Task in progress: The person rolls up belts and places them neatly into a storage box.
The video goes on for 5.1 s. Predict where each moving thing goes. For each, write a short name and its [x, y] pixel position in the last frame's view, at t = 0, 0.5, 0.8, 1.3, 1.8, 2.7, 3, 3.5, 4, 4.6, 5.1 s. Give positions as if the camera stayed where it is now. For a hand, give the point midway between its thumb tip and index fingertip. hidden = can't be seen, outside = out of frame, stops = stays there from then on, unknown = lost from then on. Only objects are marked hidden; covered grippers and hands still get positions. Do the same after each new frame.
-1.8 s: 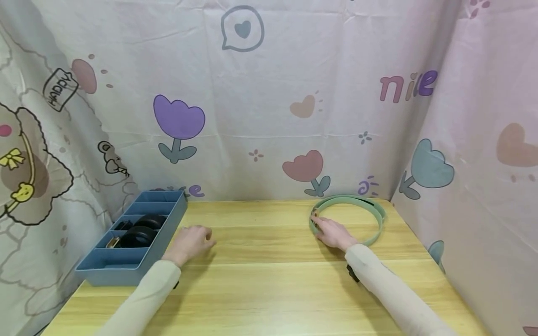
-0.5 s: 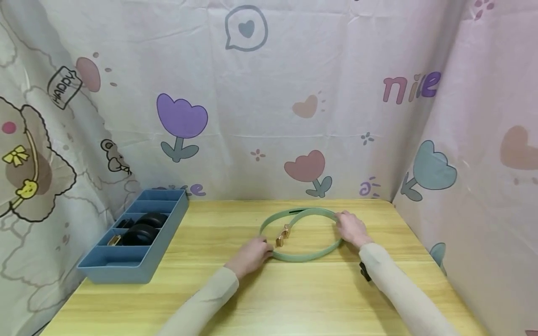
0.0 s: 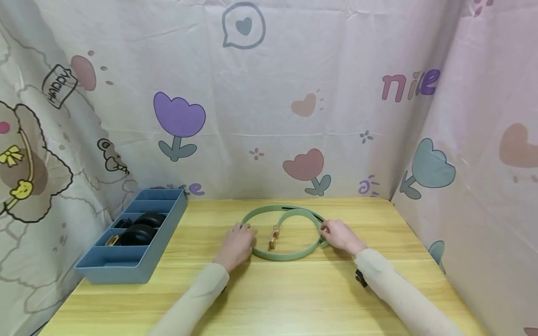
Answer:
green belt with gold buckle: [283, 231] [275, 230] [269, 228] [269, 229] [270, 231] [315, 239] [320, 242] [327, 241] [332, 241] stops
left hand: [249, 242] [264, 257] [248, 244] [257, 242] [277, 267] [240, 258] [236, 254] [251, 248] [258, 252] [266, 263] [271, 266]
right hand: [317, 232] [303, 238] [304, 248] [282, 256] [287, 236] [316, 238] [330, 232] [297, 241] [274, 264] stops

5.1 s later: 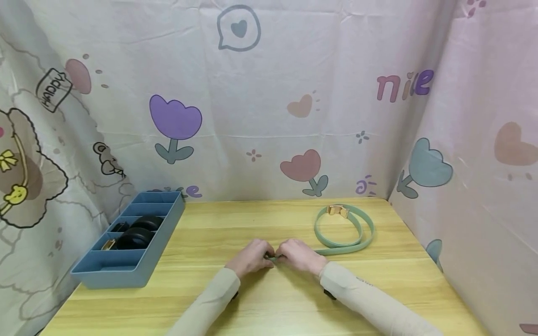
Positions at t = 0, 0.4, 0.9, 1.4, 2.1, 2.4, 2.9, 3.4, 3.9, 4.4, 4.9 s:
green belt with gold buckle: [333, 241] [333, 242] [332, 241] [332, 241] [331, 241] [330, 240] [329, 241] [328, 241] [325, 241] stops
left hand: [269, 267] [271, 268] [272, 251] [271, 268] stops

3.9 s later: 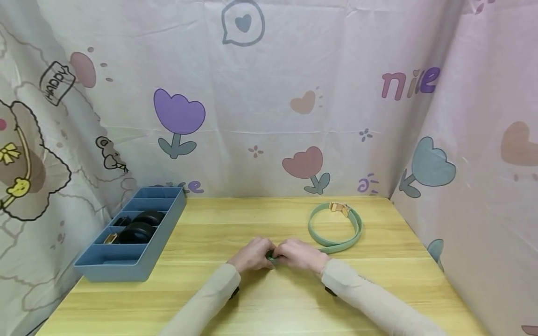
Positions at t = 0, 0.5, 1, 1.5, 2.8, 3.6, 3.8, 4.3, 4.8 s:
green belt with gold buckle: [326, 239] [325, 239] [323, 238] [322, 238] [316, 238] [313, 237] [312, 237] stops

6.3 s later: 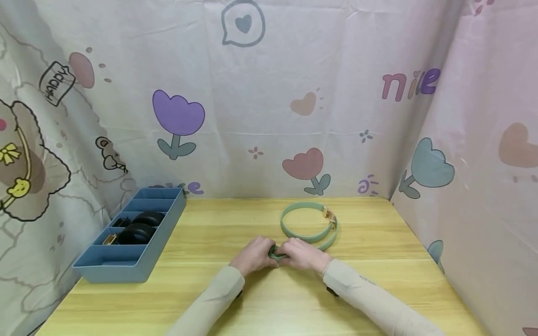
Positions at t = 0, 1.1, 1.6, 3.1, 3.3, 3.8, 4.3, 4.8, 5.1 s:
green belt with gold buckle: [303, 237] [298, 235] [297, 236] [289, 236] [289, 236] [286, 237] stops

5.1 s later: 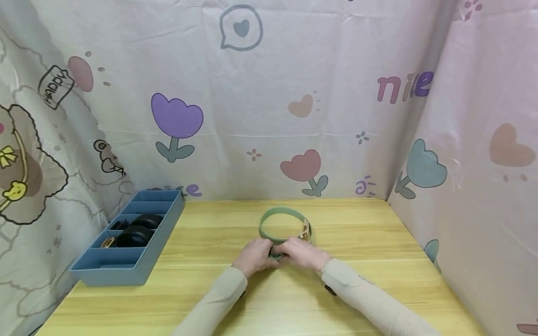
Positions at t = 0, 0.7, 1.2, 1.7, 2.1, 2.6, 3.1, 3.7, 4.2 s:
green belt with gold buckle: [282, 238] [307, 244] [314, 249] [320, 241] [319, 242] [318, 242] [316, 241] [310, 241] [307, 240]
right hand: [270, 264] [308, 235] [327, 222] [270, 265] [267, 270] [269, 266] stops

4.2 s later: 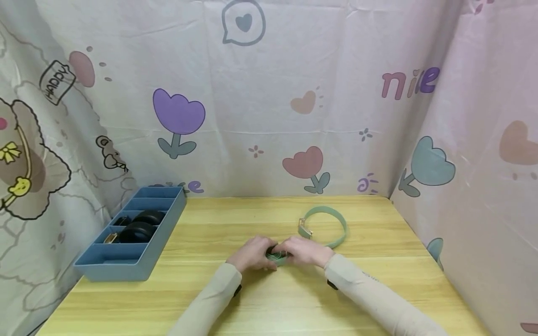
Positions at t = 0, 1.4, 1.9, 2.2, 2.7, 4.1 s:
green belt with gold buckle: [309, 238] [313, 254] [317, 247] [316, 247] [316, 247] [307, 245]
right hand: [272, 262] [316, 217] [278, 266] [270, 262] stops

